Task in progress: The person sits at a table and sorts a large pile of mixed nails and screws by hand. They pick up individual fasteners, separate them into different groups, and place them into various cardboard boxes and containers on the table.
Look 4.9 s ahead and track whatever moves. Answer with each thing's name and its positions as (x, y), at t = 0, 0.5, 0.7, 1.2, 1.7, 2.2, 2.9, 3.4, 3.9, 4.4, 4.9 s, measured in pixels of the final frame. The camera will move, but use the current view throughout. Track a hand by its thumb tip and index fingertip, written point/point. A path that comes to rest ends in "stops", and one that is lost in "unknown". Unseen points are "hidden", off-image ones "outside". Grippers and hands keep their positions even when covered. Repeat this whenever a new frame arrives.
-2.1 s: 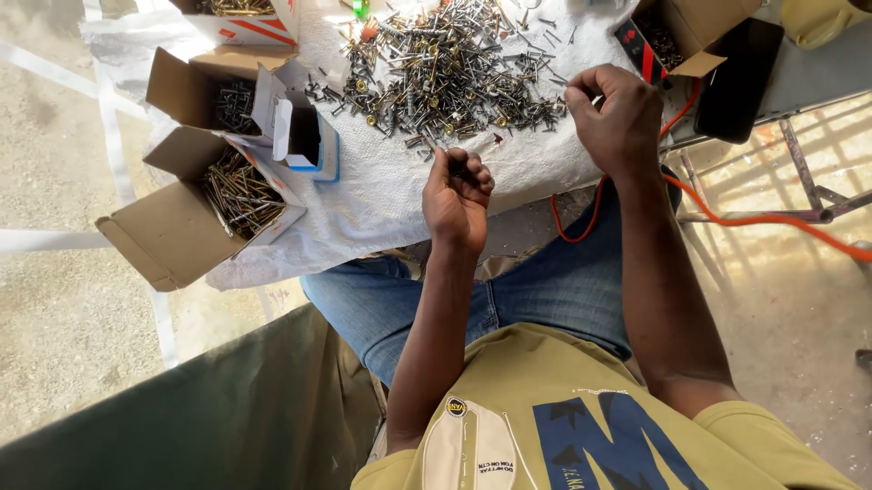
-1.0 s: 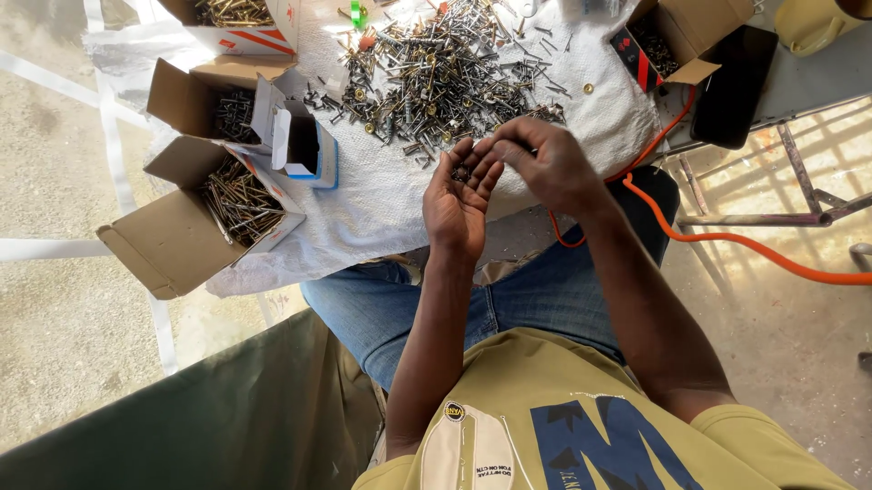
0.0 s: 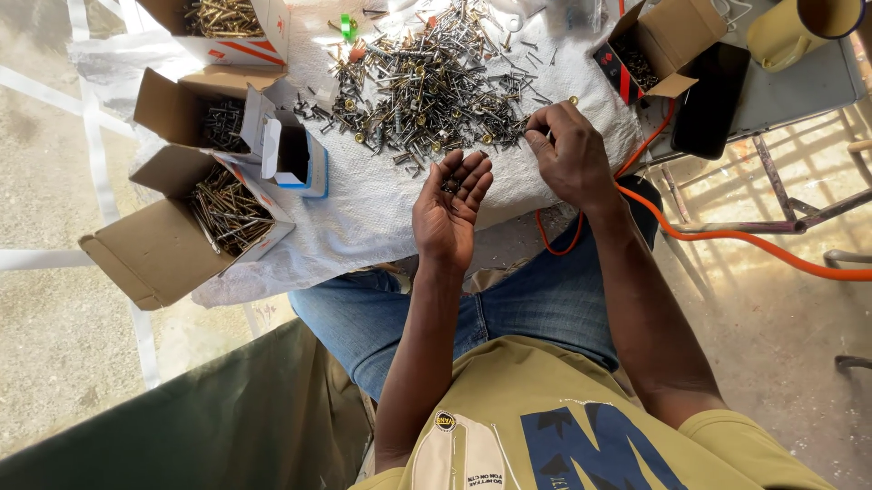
left hand: (433, 168)/(461, 155) (431, 170)/(457, 155) (430, 171)/(457, 156) (429, 170)/(452, 174) (429, 169)/(451, 176) (433, 167)/(458, 160) (429, 170)/(455, 155) (425, 172)/(453, 166) (437, 158)/(463, 164) stops
right hand: (530, 132)/(532, 131) (469, 158)/(469, 162) (460, 162)/(462, 164) (524, 144)/(531, 129) (515, 139)/(516, 132) (519, 132)/(518, 132) (456, 167)/(450, 160) (515, 165)/(511, 170) (551, 142)/(548, 148) (516, 148)/(514, 127) (523, 138)/(524, 137)

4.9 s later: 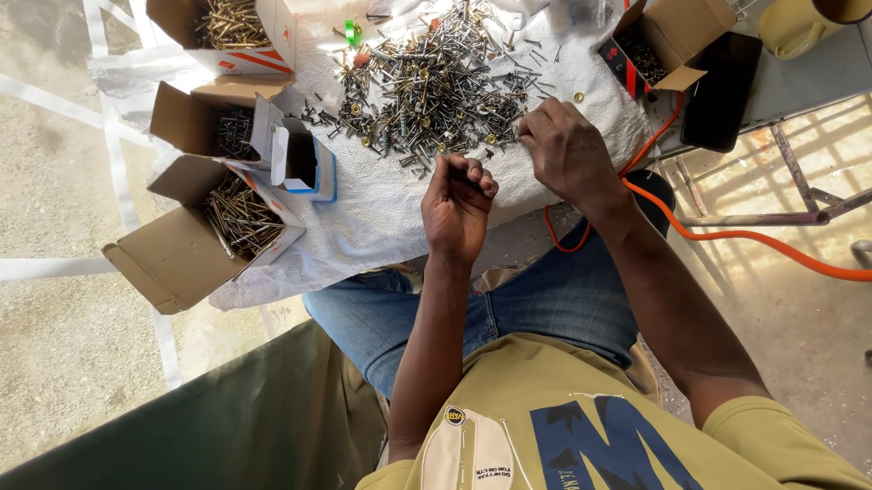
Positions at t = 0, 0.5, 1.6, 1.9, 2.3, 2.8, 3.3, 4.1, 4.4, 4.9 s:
left hand: (437, 160)/(462, 164) (440, 159)/(467, 153) (436, 159)/(461, 159) (437, 158)/(461, 160) (437, 158)/(462, 159) (436, 158)/(463, 146) (434, 159)/(462, 144) (435, 157)/(466, 139) stops
right hand: (525, 136)/(525, 135) (534, 117)/(533, 116) (508, 147)/(508, 124) (503, 136)/(505, 129) (512, 124)/(513, 122) (475, 153)/(469, 153) (471, 158)/(466, 151) (467, 177)/(464, 171) (465, 171)/(465, 167) (473, 178)/(474, 168)

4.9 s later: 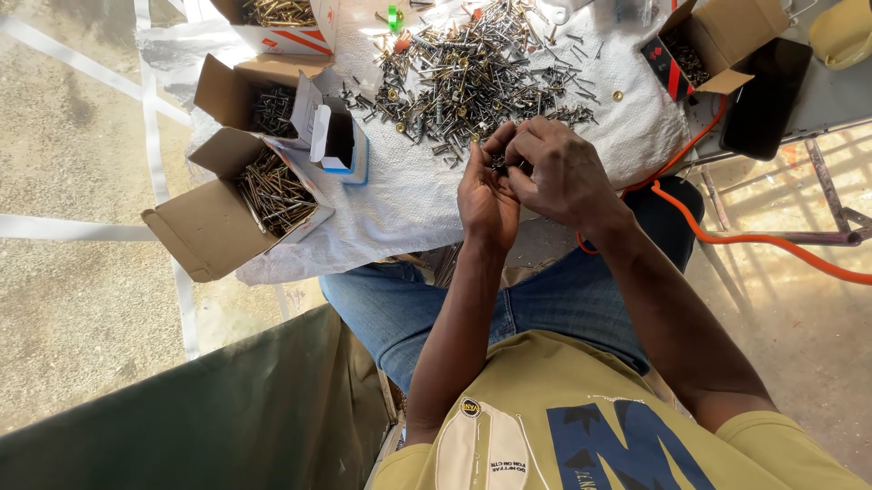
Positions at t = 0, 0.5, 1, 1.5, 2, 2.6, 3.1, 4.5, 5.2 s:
handful of small dark screws: (499, 165) (504, 163) (508, 166) (502, 163) (493, 168) (499, 161) (480, 177) (290, 99) hidden
left hand: (472, 145)/(505, 125) (471, 144)/(509, 123) (474, 143)/(512, 123) (468, 144)/(507, 123) (470, 144)/(506, 121) (464, 143)/(504, 123) (448, 148)/(478, 157) (245, 70)/(283, 75) (266, 66)/(281, 54)
right hand: (509, 166)/(511, 156) (521, 148)/(520, 149) (520, 153)/(524, 150) (527, 134)/(522, 139) (503, 162)/(505, 159) (566, 109)/(556, 122) (562, 96)/(578, 141) (558, 104)/(589, 146) (558, 106)/(588, 148)

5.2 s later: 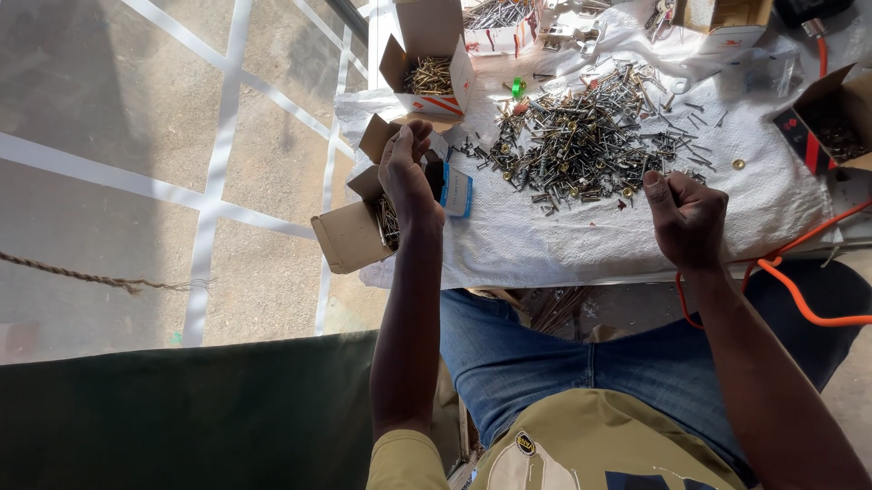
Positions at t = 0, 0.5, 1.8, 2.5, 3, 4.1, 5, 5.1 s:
left hand: (408, 131)/(420, 122) (409, 124)/(442, 115) (536, 193)/(528, 174) (528, 189)/(527, 187) (504, 187)/(506, 184) (504, 186)/(507, 173) (503, 185)/(505, 180) (504, 185)/(505, 181)
right hand: (651, 175)/(679, 216) (651, 175)/(679, 217) (600, 34)/(592, 55) (514, 111)/(519, 117) (591, 156)/(584, 149) (552, 183)/(558, 176) (562, 162)/(557, 157) (562, 163)/(557, 159)

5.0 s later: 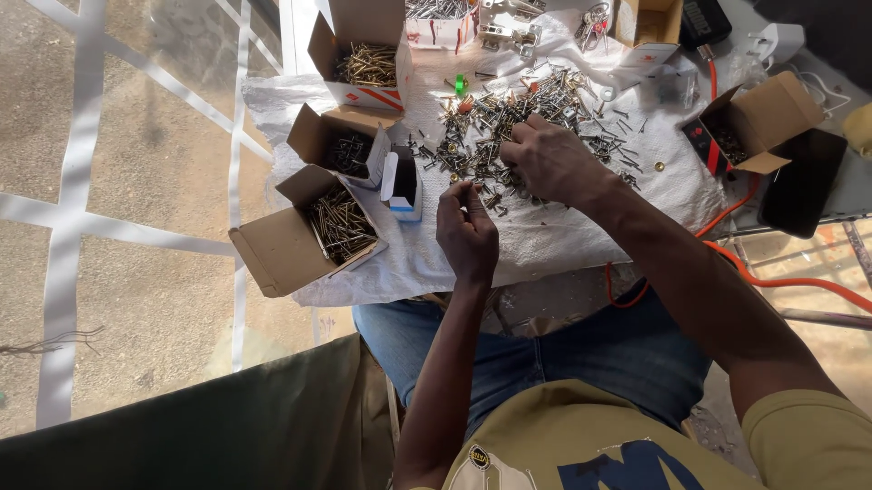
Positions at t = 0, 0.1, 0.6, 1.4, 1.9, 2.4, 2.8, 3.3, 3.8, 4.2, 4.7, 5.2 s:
small bunch of silver nails: hidden hidden hidden hidden hidden (493, 197) (490, 196) (495, 197) (503, 193) (474, 200) (460, 213) (469, 204)
left hand: (470, 189)/(471, 184) (470, 189)/(471, 184) (471, 190)/(471, 185) (470, 191)/(472, 187) (474, 191)/(472, 191) (498, 191)/(486, 176) (490, 191)/(488, 185) (497, 194)/(498, 192) (499, 189)/(502, 187) (461, 196)/(468, 189) (443, 208)/(449, 201) (457, 198)/(465, 192)
right hand: (516, 165)/(511, 160) (516, 165)/(510, 162) (515, 147)/(512, 147) (530, 132)/(522, 136) (531, 162)/(523, 167) (520, 172)/(503, 177) (494, 187)/(477, 176) (510, 203)/(479, 183) (515, 170)/(497, 165) (515, 168)/(505, 158) (515, 180)/(517, 179) (485, 195)/(482, 193)

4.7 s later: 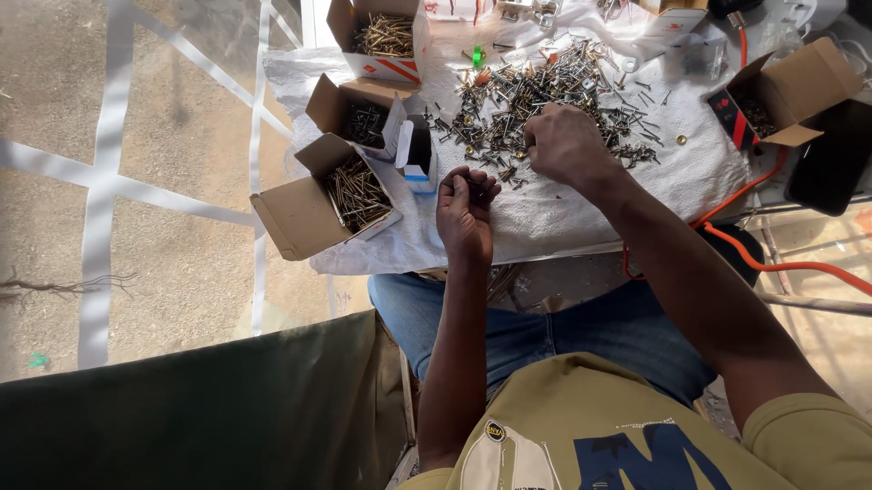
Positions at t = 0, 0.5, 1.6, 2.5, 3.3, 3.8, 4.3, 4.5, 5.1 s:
left hand: (457, 181)/(463, 175) (471, 171)/(479, 166) (471, 173)/(476, 163) (475, 174)/(477, 164) (476, 166)/(478, 162) (469, 173)/(475, 162) (469, 174)/(472, 163) (473, 174)/(472, 164) (464, 170)/(471, 164)
right hand: (530, 155)/(532, 154) (498, 166)/(495, 165) (527, 138)/(523, 128) (537, 133)/(542, 134) (498, 158)/(495, 153) (525, 140)/(532, 134) (527, 138)/(535, 140) (533, 125)/(533, 125) (506, 143)/(501, 138)

